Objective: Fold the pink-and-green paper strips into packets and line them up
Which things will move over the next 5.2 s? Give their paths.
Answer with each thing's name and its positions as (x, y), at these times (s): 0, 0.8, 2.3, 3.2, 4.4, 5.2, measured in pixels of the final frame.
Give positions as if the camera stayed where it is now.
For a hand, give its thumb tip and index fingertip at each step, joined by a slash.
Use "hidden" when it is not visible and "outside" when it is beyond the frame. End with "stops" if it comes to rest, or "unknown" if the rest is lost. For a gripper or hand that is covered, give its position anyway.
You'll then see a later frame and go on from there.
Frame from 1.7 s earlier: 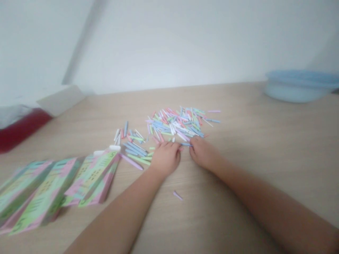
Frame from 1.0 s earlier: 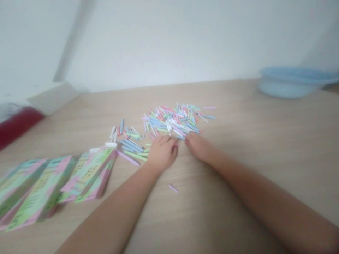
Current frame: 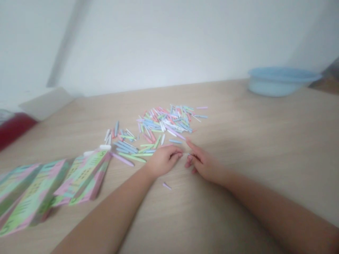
left hand: (180, 154)/(183, 156) (181, 155)/(184, 157) (180, 156)/(183, 158) (181, 156)/(183, 158) (183, 157)/(184, 159) (184, 196)/(190, 171)
right hand: (188, 157)/(185, 143) (187, 160)/(184, 144) (186, 160)/(181, 150) (186, 160)/(182, 148) (186, 163)/(184, 159) (187, 159)/(187, 159)

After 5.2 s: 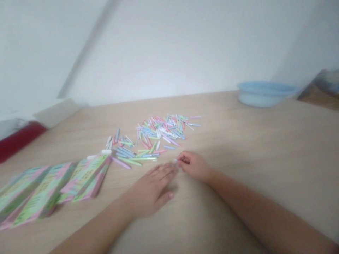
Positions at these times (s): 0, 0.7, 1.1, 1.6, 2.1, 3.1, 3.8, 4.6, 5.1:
small white plastic piece: (176, 161) (174, 165) (170, 169) hidden hidden (155, 152) (162, 157) hidden hidden
blue pen barrel: hidden hidden hidden hidden (182, 138) (172, 162) (171, 161) (174, 160) (169, 163)
left hand: (173, 194)/(179, 172) (162, 164)/(163, 150) (170, 172)/(173, 171) (170, 175)/(176, 174) (166, 166)/(170, 165) (155, 149)/(157, 148) (160, 154)/(161, 153) (169, 166)/(171, 153) (164, 159)/(165, 153)
right hand: (178, 163)/(178, 163) (176, 167)/(170, 157) (174, 170)/(167, 156) (172, 173)/(169, 160) (183, 142)/(183, 137) (178, 165)/(178, 164) (176, 168)/(176, 166) (177, 167)/(177, 166) (176, 172)/(173, 166)

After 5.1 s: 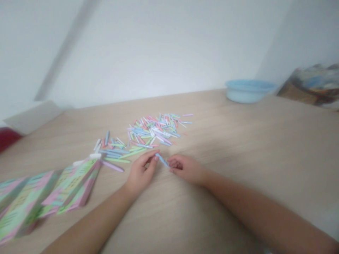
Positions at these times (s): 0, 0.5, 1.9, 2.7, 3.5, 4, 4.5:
blue pen barrel: (163, 162) hidden (164, 170) (165, 171) (163, 170) (162, 168) (167, 170)
blue pen barrel: hidden hidden hidden hidden (162, 143) (169, 154) hidden
left hand: (157, 158)/(159, 152) (158, 168)/(167, 161) (164, 175)/(171, 164) (165, 175)/(171, 163) (163, 175)/(167, 161) (161, 171)/(161, 171) (166, 174)/(166, 168)
right hand: (171, 170)/(167, 164) (172, 173)/(169, 168) (171, 139)/(168, 136) (166, 136)/(166, 138) (164, 143)/(166, 143) (172, 155)/(170, 156) (170, 172)/(167, 173)

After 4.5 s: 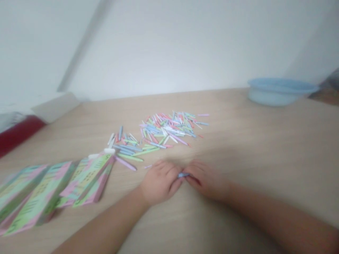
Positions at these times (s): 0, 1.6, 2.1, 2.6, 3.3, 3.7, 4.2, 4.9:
blue pen barrel: (183, 175) (188, 193) (190, 190) (189, 190) (190, 190) (191, 190) (189, 189) (178, 171)
thin white pen refill: hidden hidden hidden hidden hidden hidden (151, 137) (179, 137)
left hand: (182, 179)/(182, 173) (195, 200)/(184, 191) (194, 197)/(185, 191) (194, 197)/(186, 189) (194, 196)/(187, 189) (194, 196)/(186, 188) (192, 195)/(184, 188) (182, 172)/(181, 162)
right hand: (186, 178)/(182, 177) (147, 137)/(148, 133) (153, 138)/(152, 135) (158, 135)/(162, 137) (153, 132)/(155, 133) (153, 132)/(155, 133) (155, 136)/(156, 137) (169, 145)/(174, 151)

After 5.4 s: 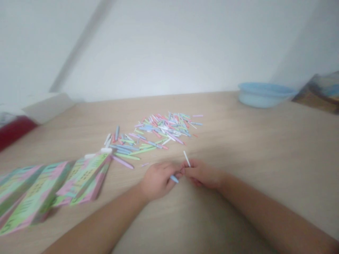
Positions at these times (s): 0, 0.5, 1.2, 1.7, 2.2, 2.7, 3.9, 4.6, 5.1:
blue pen barrel: (174, 179) (169, 172) (169, 171) (168, 171) (167, 169) (167, 168) (167, 169) (169, 174) (168, 165)
thin white pen refill: (187, 159) (195, 162) (194, 164) (194, 163) (194, 164) (194, 163) (193, 164) (184, 170) (185, 167)
left hand: (179, 176)/(182, 172) (173, 169)/(175, 171) (172, 170)/(175, 171) (172, 170)/(175, 171) (171, 168)/(174, 168) (171, 168)/(174, 168) (171, 169)/(175, 170) (175, 171)/(175, 175) (173, 168)/(173, 164)
right hand: (181, 173)/(183, 176) (183, 161)/(185, 169) (187, 162)/(189, 165) (187, 162)/(188, 165) (188, 162)/(188, 165) (188, 162)/(188, 164) (186, 163)/(188, 166) (187, 172)/(183, 174) (186, 169)/(185, 170)

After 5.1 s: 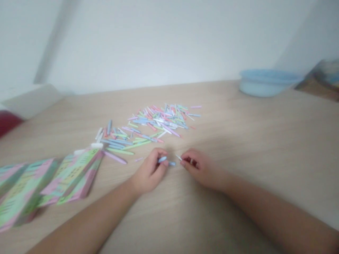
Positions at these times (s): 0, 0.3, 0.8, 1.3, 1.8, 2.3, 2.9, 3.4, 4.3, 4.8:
blue pen barrel: (162, 159) (159, 148) (161, 151) (163, 152) (167, 155) (170, 159) (176, 160) (176, 163) stops
thin white pen refill: (181, 160) (180, 169) (173, 166) (173, 166) (174, 164) (176, 171) (178, 179) hidden hidden hidden
left hand: (167, 162)/(168, 158) (164, 152)/(166, 148) (162, 149)/(163, 143) (166, 152)/(162, 142) (165, 157)/(163, 144) (169, 161)/(163, 141) (172, 167)/(172, 150) (174, 168)/(176, 165) (175, 167)/(175, 168) (174, 168)/(176, 168)
right hand: (181, 163)/(181, 164) (178, 168)/(179, 171) (177, 172)/(176, 174) (176, 170)/(177, 174) (176, 170)/(176, 173) (176, 170)/(171, 160) (175, 174)/(170, 156) (175, 170)/(174, 170) (176, 171)/(178, 171) (176, 171)/(177, 171)

